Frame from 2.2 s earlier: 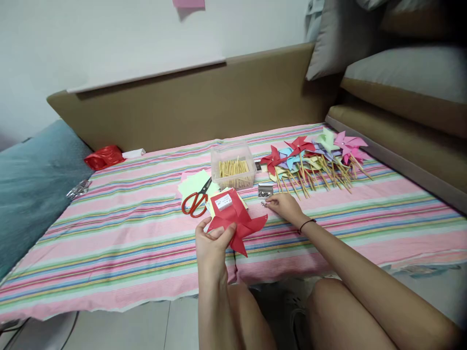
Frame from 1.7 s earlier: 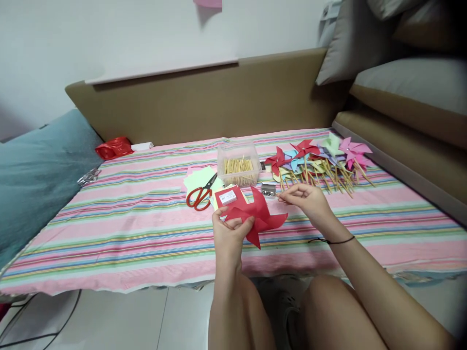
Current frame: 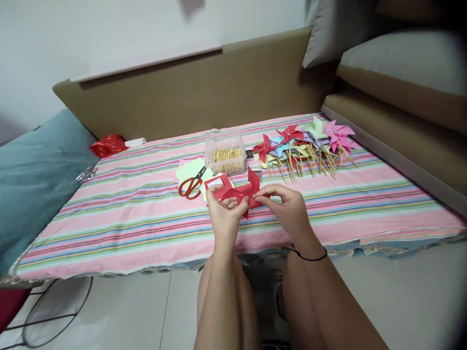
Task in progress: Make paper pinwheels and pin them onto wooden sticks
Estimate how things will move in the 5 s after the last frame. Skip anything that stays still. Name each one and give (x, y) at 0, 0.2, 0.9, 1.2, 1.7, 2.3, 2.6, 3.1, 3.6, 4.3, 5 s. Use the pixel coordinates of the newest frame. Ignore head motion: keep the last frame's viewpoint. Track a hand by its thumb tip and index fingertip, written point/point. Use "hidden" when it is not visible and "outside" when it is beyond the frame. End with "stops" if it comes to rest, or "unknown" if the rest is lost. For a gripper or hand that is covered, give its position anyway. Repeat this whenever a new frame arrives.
red paper pinwheel: (248, 194) (249, 195) (248, 195) (249, 194) (249, 194) (251, 195) (251, 195) (252, 197) (253, 198) (251, 197) (214, 197)
left hand: (248, 197)/(223, 188) (250, 197)/(224, 188) (250, 198)/(223, 187) (251, 197)/(223, 188) (250, 197)/(224, 187) (252, 200)/(228, 186) (251, 200)/(226, 187) (250, 203)/(226, 187) (252, 200)/(227, 187) (258, 200)/(230, 185) (211, 193)/(198, 196)
right hand: (257, 196)/(256, 198) (253, 198)/(254, 200) (254, 197)/(253, 199) (254, 198)/(254, 199) (254, 198)/(255, 200) (254, 199)/(255, 200) (254, 200)/(271, 187) (253, 201)/(270, 180) (256, 198)/(270, 176) (257, 198)/(271, 180) (256, 182)/(263, 172)

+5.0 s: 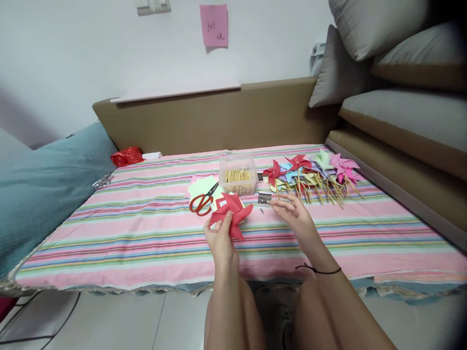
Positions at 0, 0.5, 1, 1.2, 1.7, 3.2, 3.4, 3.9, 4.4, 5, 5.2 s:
red paper pinwheel: (232, 215) (227, 217) (234, 214) (234, 213) (241, 211) (275, 221) (267, 219) (264, 224) (263, 231) (260, 236) (260, 236)
wooden stick: hidden hidden hidden (234, 165) (271, 212) (296, 219) (291, 220) (276, 221) (272, 226) (271, 229) (271, 230)
left hand: (231, 211)/(217, 212) (222, 213)/(216, 213) (230, 210)/(218, 212) (230, 209)/(217, 211) (240, 207)/(223, 202) (277, 222)/(253, 203) (268, 219)/(246, 202) (265, 221)/(243, 198) (267, 226)/(241, 198) (265, 228)/(236, 195) (265, 228)/(237, 195)
right hand: (274, 205)/(280, 196) (233, 173)/(239, 179) (227, 172)/(233, 179) (229, 168)/(231, 169) (265, 212)/(268, 203) (279, 221)/(286, 228) (290, 214)/(274, 214) (281, 224)/(272, 223) (280, 229)/(272, 231) (278, 234)/(270, 232) (278, 235)/(271, 232)

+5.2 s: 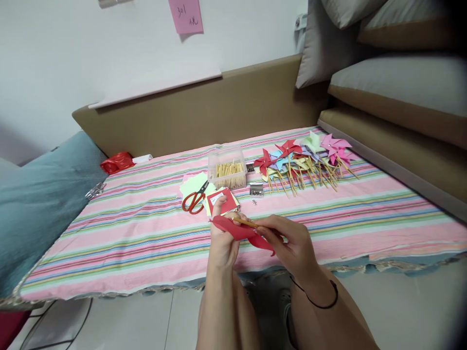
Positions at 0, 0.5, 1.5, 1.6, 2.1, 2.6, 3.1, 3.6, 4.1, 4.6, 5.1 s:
red paper pinwheel: (241, 232) (239, 235) (234, 206) (235, 207) (234, 208) (246, 199) (244, 199) (241, 197) (240, 188) (277, 139) (290, 145)
small metal pin: hidden hidden hidden hidden hidden (248, 195) (247, 196) (244, 194) (247, 186) (283, 143) hidden
wooden stick: (252, 225) (250, 226) (246, 231) (246, 230) (248, 229) (257, 217) (257, 222) (255, 215) (256, 205) (288, 168) (307, 158)
left hand: (243, 224)/(218, 192) (239, 221)/(219, 194) (236, 207)/(214, 197) (237, 206)/(215, 197) (237, 205)/(219, 202) (241, 206)/(230, 202) (244, 207)/(232, 203) (239, 205)/(229, 203) (259, 210)/(257, 213) (256, 205)/(257, 207) (262, 203)/(260, 205)
right hand: (259, 229)/(251, 227) (259, 229)/(253, 229) (257, 242)/(257, 247) (256, 242)/(256, 245) (253, 244)/(258, 250) (259, 233)/(261, 241) (258, 235)/(260, 241) (260, 231)/(261, 235) (261, 221)/(261, 226) (289, 179)/(286, 182) (305, 152)/(310, 150)

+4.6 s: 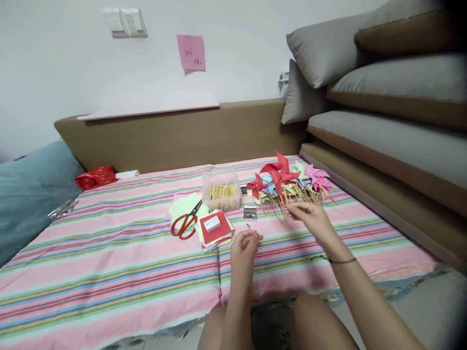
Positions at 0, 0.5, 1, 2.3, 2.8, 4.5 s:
red paper pinwheel: (279, 172) (283, 173) (290, 171) stops
wooden stick: (285, 195) (296, 185) hidden hidden hidden hidden
red paper square with diagonal cuts: (215, 227) (215, 227) (215, 227) (215, 229) (227, 226) (227, 216)
right hand: (286, 206)/(283, 208) (295, 179)/(298, 178) (303, 179)/(306, 186) (226, 230)/(220, 227) (237, 220)/(236, 219) (242, 216)/(240, 215)

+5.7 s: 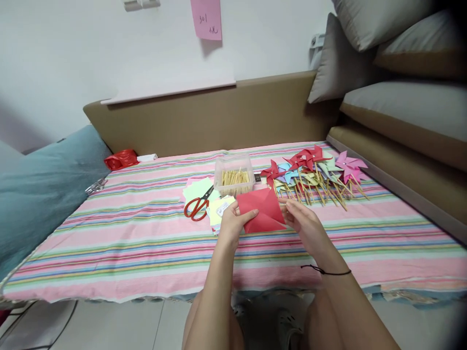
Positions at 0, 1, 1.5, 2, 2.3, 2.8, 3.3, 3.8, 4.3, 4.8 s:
red paper square with diagonal cuts: (260, 211) (260, 208) (254, 204) (251, 207) (250, 208) (252, 208) (253, 208) (260, 213) (256, 212) (262, 212)
left hand: (262, 210)/(255, 200) (260, 207)/(256, 203) (255, 203)/(251, 201) (254, 206)/(248, 200) (252, 203)/(246, 200) (256, 211)/(248, 201) (256, 208)/(249, 201) (264, 214)/(258, 205) (260, 211)/(253, 202) (264, 213)/(258, 203)
right hand: (284, 204)/(279, 201) (284, 199)/(281, 200) (269, 218)/(272, 208) (270, 217)/(275, 207) (270, 218)/(276, 207) (271, 218)/(277, 206) (274, 216)/(277, 208) (274, 205)/(276, 208) (273, 214)/(271, 214) (266, 212)/(271, 211)

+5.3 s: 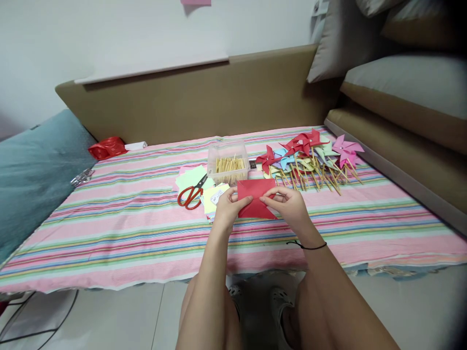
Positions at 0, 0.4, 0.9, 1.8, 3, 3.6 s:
red paper square with diagonal cuts: (257, 198) (257, 199) (254, 195) (254, 197) (255, 216) (259, 216)
left hand: (257, 196)/(248, 190) (259, 198)/(250, 189) (255, 192)/(245, 185) (259, 195)/(246, 187) (250, 201)/(241, 187) (259, 208)/(251, 190)
right hand: (259, 199)/(265, 199) (259, 200)/(265, 199) (260, 194)/(270, 176) (259, 195)/(273, 175) (257, 214)/(259, 189) (259, 210)/(262, 187)

